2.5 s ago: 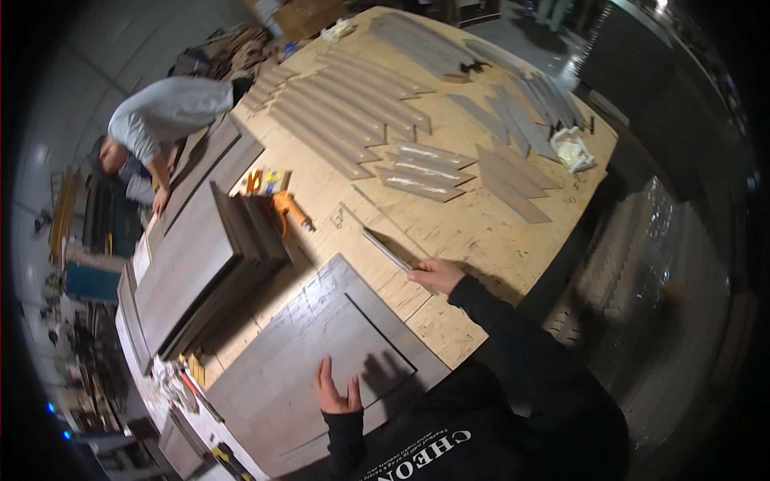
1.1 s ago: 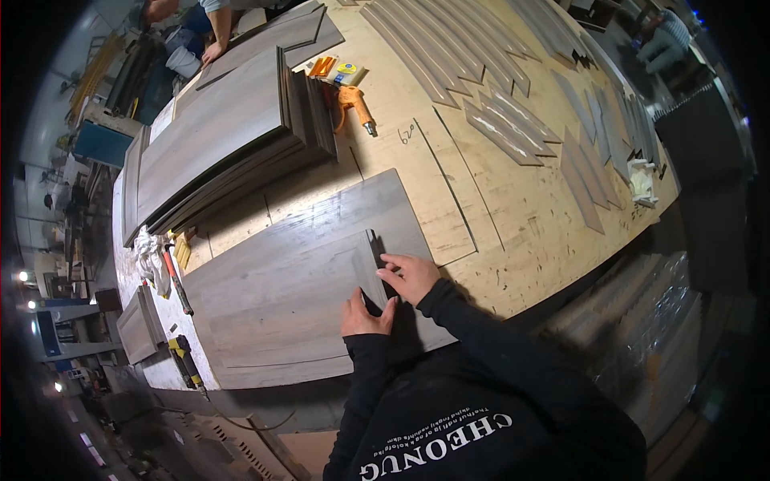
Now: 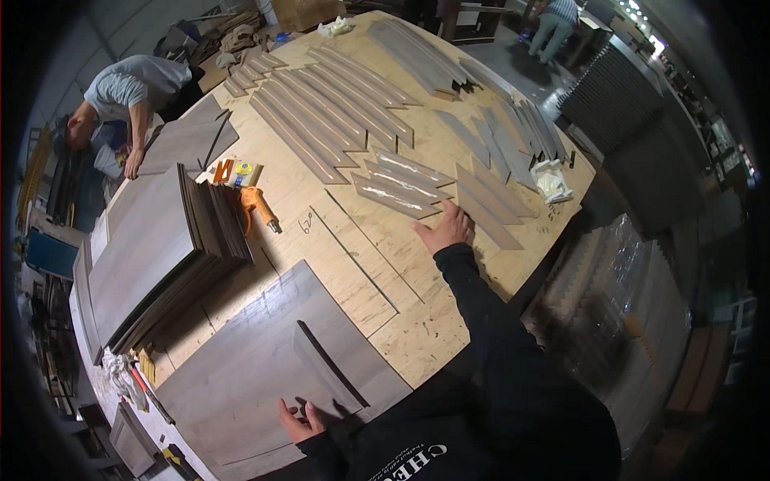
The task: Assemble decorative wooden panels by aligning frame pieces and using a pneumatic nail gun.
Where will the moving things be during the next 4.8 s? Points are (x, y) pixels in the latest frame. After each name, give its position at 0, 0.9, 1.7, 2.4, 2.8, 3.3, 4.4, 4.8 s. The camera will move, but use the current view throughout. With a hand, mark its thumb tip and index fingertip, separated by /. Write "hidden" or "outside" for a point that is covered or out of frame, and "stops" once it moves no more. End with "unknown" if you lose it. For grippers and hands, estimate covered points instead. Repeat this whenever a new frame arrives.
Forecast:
long mitered wooden frame strip: (295, 141) (288, 138) (289, 198) (309, 232) (213, 210) (257, 351) (261, 347) (241, 360)
long mitered wooden frame strip: (307, 136) (298, 129) (309, 174) (309, 174) (309, 174) (309, 174) (309, 174) (311, 166)
left hand: (309, 405)/(279, 400) (308, 397)/(278, 390) (321, 268)/(306, 257) (285, 228)/(317, 218) (213, 350)/(188, 314) (221, 392)/(211, 371) (225, 389)/(217, 367) (220, 431)/(206, 422)
right hand: (419, 226)/(448, 203) (321, 192)/(343, 150) (352, 276)/(356, 268) (364, 322)/(375, 316) (338, 346)/(341, 327) (322, 327)/(327, 311) (320, 325)/(326, 308) (338, 223)/(359, 204)

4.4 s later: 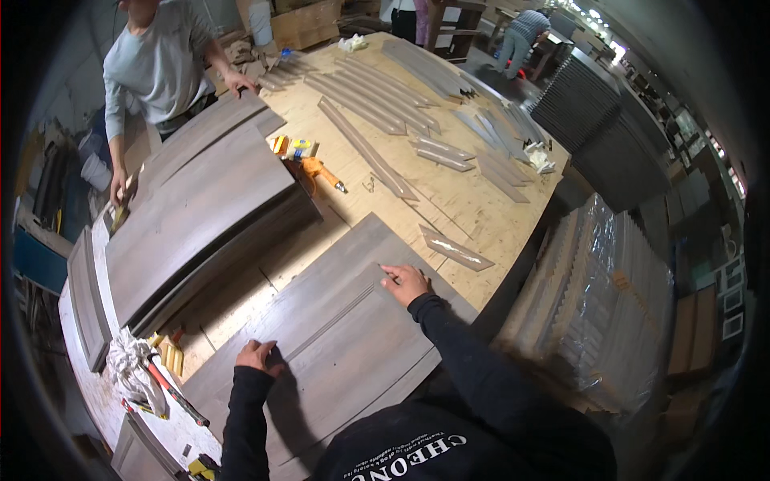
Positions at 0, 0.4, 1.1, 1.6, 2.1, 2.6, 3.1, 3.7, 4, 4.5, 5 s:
short mitered wooden frame strip: (407, 306) (407, 306) (407, 306) (407, 306) (407, 306) (407, 306) (407, 306) (407, 306) (407, 306) (416, 269) (386, 299)
short mitered wooden frame strip: (456, 250) (456, 250) (456, 250) (456, 250) (456, 250) (456, 250) (436, 259) (251, 444) (246, 435) (251, 424) (277, 442)
long mitered wooden frame strip: (322, 315) (299, 332) (299, 332) (299, 332) (299, 332) (299, 332) (299, 332) (299, 332) (299, 332) (299, 332) (297, 351)
long mitered wooden frame strip: (366, 150) (365, 148) (408, 332) (373, 392) (371, 383) (367, 379) (357, 395) (357, 395) (357, 395) (357, 395) (377, 398)
grey wood-grain center panel: (349, 363) (349, 363) (349, 363) (349, 363) (349, 363) (349, 363) (349, 363) (349, 363) (349, 363) (349, 363) (334, 378)
left hand: (279, 371)/(270, 346) (279, 421)/(263, 411) (333, 327)/(368, 309) (316, 443)/(304, 421) (337, 429)/(325, 407) (337, 425)/(323, 403) (352, 429)/(329, 416) (293, 460)/(272, 460) (280, 451)/(260, 451) (281, 441)/(259, 438) (309, 461)/(288, 460)
right hand: (384, 280)/(386, 267) (387, 197)/(402, 182) (514, 383)/(477, 371) (437, 325)/(440, 314) (433, 323)/(433, 317) (431, 325)/(431, 318) (444, 274)/(451, 266) (299, 436)/(276, 414) (353, 332)/(351, 313) (413, 283)/(422, 264) (405, 280)/(410, 260)

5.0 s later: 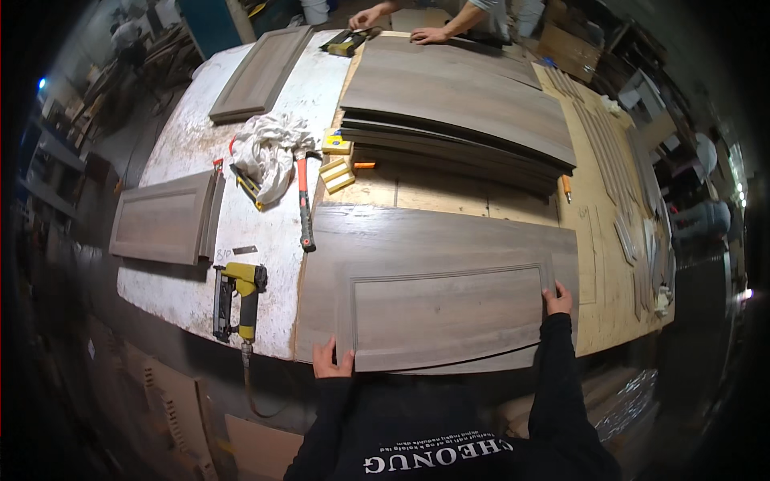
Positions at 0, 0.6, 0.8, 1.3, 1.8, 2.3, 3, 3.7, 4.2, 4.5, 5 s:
short mitered wooden frame strip: (550, 286) (485, 302) (471, 312) (473, 303) (488, 294) (494, 288) (513, 273) (528, 261) (534, 256) stops
short mitered wooden frame strip: (344, 315) (336, 345) (345, 340) (348, 337) (347, 336) (345, 339) (342, 338) (339, 337) (336, 344) stops
long mitered wooden frame strip: (450, 265) (393, 286) (386, 290) (384, 285) (389, 279) (390, 275) (399, 266) (409, 259) stops
long mitered wooden frame strip: (454, 352) (432, 354) (432, 360) (426, 357) (427, 356) (423, 361) (430, 354) (445, 350) stops
grey wood-grain center panel: (452, 309) (416, 317) (406, 325) (403, 324) (406, 321) (405, 323) (413, 314) (423, 309) stops
yellow pneumatic nail gun: (241, 292) (241, 292) (241, 292) (241, 292) (241, 292) (241, 292) (241, 292) (241, 292) (241, 292) (242, 293) (310, 422)
left hand: (351, 353)/(332, 338) (348, 395)/(339, 383) (356, 392)/(352, 380) (367, 393)/(354, 387) (366, 393)/(355, 388) (371, 394)/(352, 387) (370, 390)/(351, 387) (365, 388)/(350, 381) (272, 332)/(241, 322) (255, 302)/(233, 286) (317, 434)/(313, 413)
right hand: (544, 291)/(556, 282) (412, 382)/(403, 344) (381, 391)/(371, 367) (383, 388)/(372, 367) (382, 388)/(372, 369) (381, 395)/(361, 360) (382, 389)/(345, 348) (383, 382)/(343, 350) stops

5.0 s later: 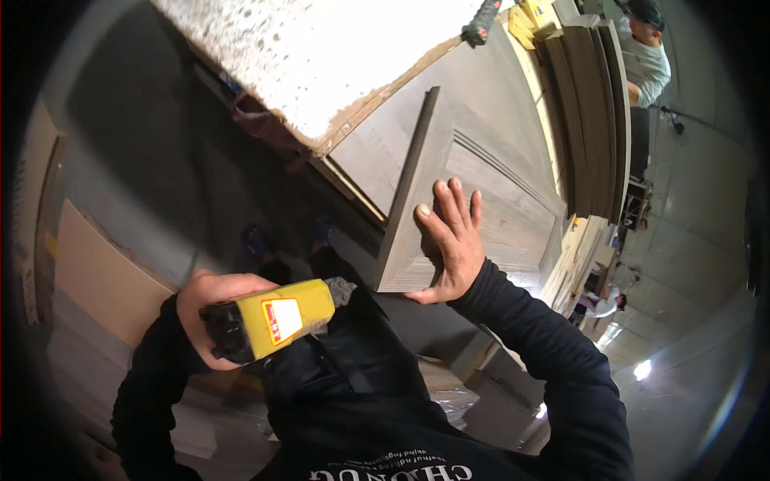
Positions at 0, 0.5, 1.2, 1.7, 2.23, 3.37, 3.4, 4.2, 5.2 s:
short mitered wooden frame strip: (553, 250) (553, 250) (553, 250) (553, 250) (554, 244) (501, 284) (501, 283) (457, 304) (355, 293)
short mitered wooden frame strip: (417, 186) (417, 186) (417, 186) (417, 186) (418, 181) (460, 97) (457, 92) (509, 105) (591, 170)
long mitered wooden frame strip: (514, 166) (514, 166) (514, 166) (514, 166) (510, 165) (502, 175) (501, 172) (502, 181) (500, 253)
long mitered wooden frame strip: (499, 280) hidden hidden hidden (494, 271) (455, 244) (456, 244) (459, 248) (460, 172)
grey wood-grain center panel: (503, 225) (503, 225) (503, 225) (503, 225) (504, 217) (480, 205) (480, 204) (484, 212) (485, 215)
yellow pneumatic nail gun: (274, 320) (299, 295) (297, 291) (298, 294) (292, 311) (365, 20) stops
left hand: (267, 345)/(281, 298) (287, 327)/(299, 287) (284, 327)/(299, 284) (286, 328)/(301, 290) (276, 313)/(271, 259) (393, 77)/(384, 53) (371, 74)/(364, 45) (448, 222)/(424, 201) (374, 268)/(362, 222)

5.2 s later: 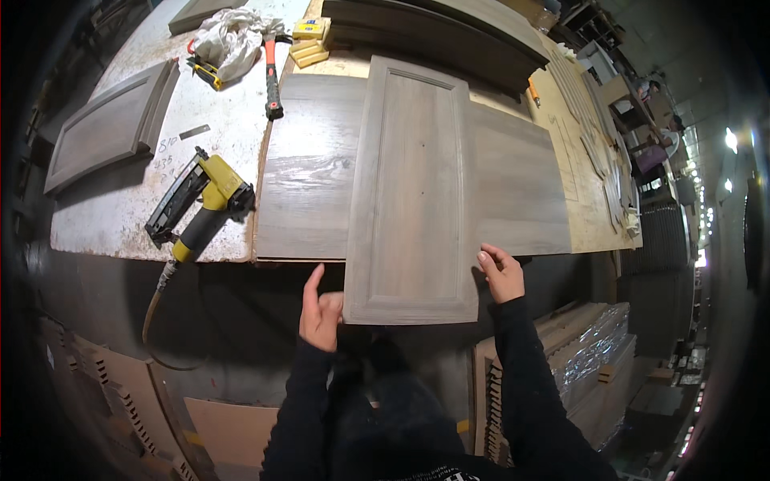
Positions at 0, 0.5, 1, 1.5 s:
short mitered wooden frame strip: (411, 313) (419, 286) (423, 286) (407, 287)
short mitered wooden frame strip: (420, 73) (404, 69) (406, 66) (395, 71)
long mitered wooden frame strip: (468, 192) (463, 177) (467, 177) (455, 180)
left hand: (335, 295)/(326, 272) (381, 310)/(356, 279) (372, 304)/(354, 283) (380, 309)/(357, 288)
right hand: (482, 253)/(485, 248) (490, 233)/(493, 222) (490, 256)/(490, 250) (431, 301)/(442, 248)

